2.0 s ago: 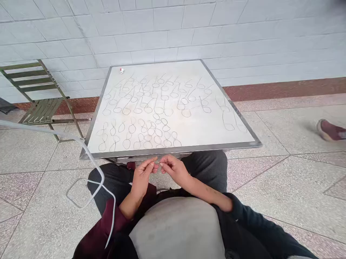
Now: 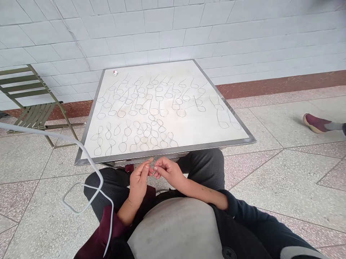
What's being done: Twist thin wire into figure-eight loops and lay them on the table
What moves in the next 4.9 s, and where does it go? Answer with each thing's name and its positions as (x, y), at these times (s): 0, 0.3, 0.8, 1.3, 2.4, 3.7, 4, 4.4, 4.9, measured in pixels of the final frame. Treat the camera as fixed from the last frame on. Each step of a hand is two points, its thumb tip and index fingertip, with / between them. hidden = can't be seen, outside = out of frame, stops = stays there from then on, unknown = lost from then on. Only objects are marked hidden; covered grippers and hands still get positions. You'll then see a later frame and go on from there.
thin wire loop: (152, 168) (153, 167) (156, 164) (160, 166) (155, 168) stops
left hand: (149, 165)/(152, 160) (152, 167)/(155, 162) (151, 166)/(156, 163) (155, 169)/(160, 168) (157, 171)/(149, 155) (158, 171)/(153, 158) (160, 173)/(156, 159) (157, 170)/(152, 157) (158, 171)/(153, 156)
right hand: (155, 168)/(156, 168) (154, 168)/(155, 169) (161, 160)/(157, 161) (164, 157)/(158, 149) (160, 167)/(156, 169) (155, 164)/(156, 166) (154, 164)/(155, 167) (156, 163)/(154, 165) (158, 162)/(153, 162)

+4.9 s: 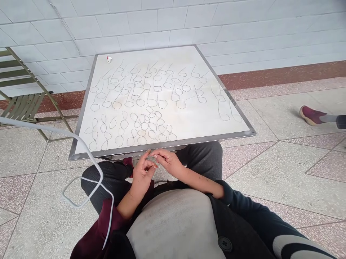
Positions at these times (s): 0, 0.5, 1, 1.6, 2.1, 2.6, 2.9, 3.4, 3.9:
left hand: (156, 166)/(150, 151) (156, 167)/(151, 151) (155, 165)/(147, 150) (156, 166)/(149, 150) (148, 160)/(140, 149) stops
right hand: (156, 156)/(150, 156) (154, 157)/(152, 160) (153, 159)/(151, 158) (150, 159)/(149, 161) (151, 162)/(153, 160) (151, 160)/(153, 165) (149, 162)/(151, 164) stops

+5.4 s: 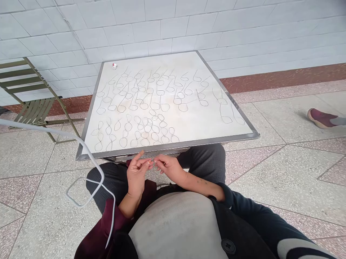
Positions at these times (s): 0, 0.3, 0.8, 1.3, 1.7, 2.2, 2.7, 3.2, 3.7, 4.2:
right hand: (156, 162)/(153, 164) (157, 160)/(155, 162) (156, 162)/(152, 160) (157, 161)/(153, 161) (153, 162)/(152, 159) (150, 169)/(150, 161) (150, 170)/(149, 161) (150, 170)/(150, 162) (151, 169)/(150, 159) (153, 166)/(152, 156)

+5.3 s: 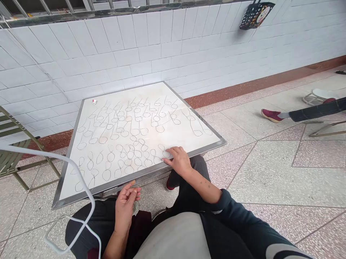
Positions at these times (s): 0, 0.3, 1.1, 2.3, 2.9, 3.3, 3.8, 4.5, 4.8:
thin wire loop: (195, 129) (195, 129) (197, 131) (145, 192) (142, 187) (140, 188) (140, 189) (136, 195) (136, 193)
left hand: (136, 189)/(134, 182) (139, 190)/(137, 183) (141, 191)/(141, 185) (141, 200)/(149, 193) (138, 196)/(139, 186) (139, 195)/(136, 186) (139, 194)/(136, 185) (131, 194)/(126, 185) (130, 194)/(125, 185)
right hand: (163, 159)/(166, 151) (172, 153)/(170, 150) (197, 135)/(198, 138) (147, 189)/(145, 183) (149, 183)/(147, 182) (146, 183)/(144, 183) (146, 183)/(143, 183) (144, 191)/(140, 191) (145, 191)/(141, 190)

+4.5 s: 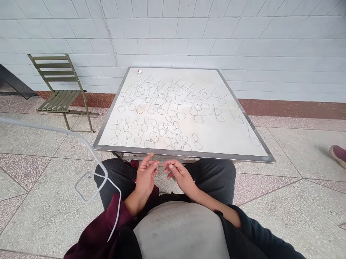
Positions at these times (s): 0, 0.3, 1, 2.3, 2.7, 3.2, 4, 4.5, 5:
left hand: (157, 163)/(153, 154) (156, 162)/(152, 154) (164, 167)/(157, 152) (165, 168)/(161, 155) (163, 166)/(158, 154) (162, 165)/(156, 154) (159, 163)/(153, 154) (160, 162)/(155, 154) (162, 164)/(158, 156)
right hand: (170, 165)/(165, 164) (172, 165)/(167, 164) (174, 160)/(170, 157) (170, 164)/(165, 164) (166, 164)/(166, 161) (167, 161)/(163, 161) (163, 167)/(161, 161) (164, 166)/(163, 164) (164, 167)/(164, 165)

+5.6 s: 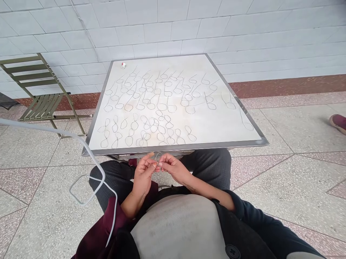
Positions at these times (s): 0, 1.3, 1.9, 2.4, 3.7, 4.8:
left hand: (156, 164)/(153, 154) (158, 164)/(155, 154) (158, 164)/(156, 156) (159, 165)/(155, 154) (160, 168)/(157, 154) (162, 169)/(159, 154)

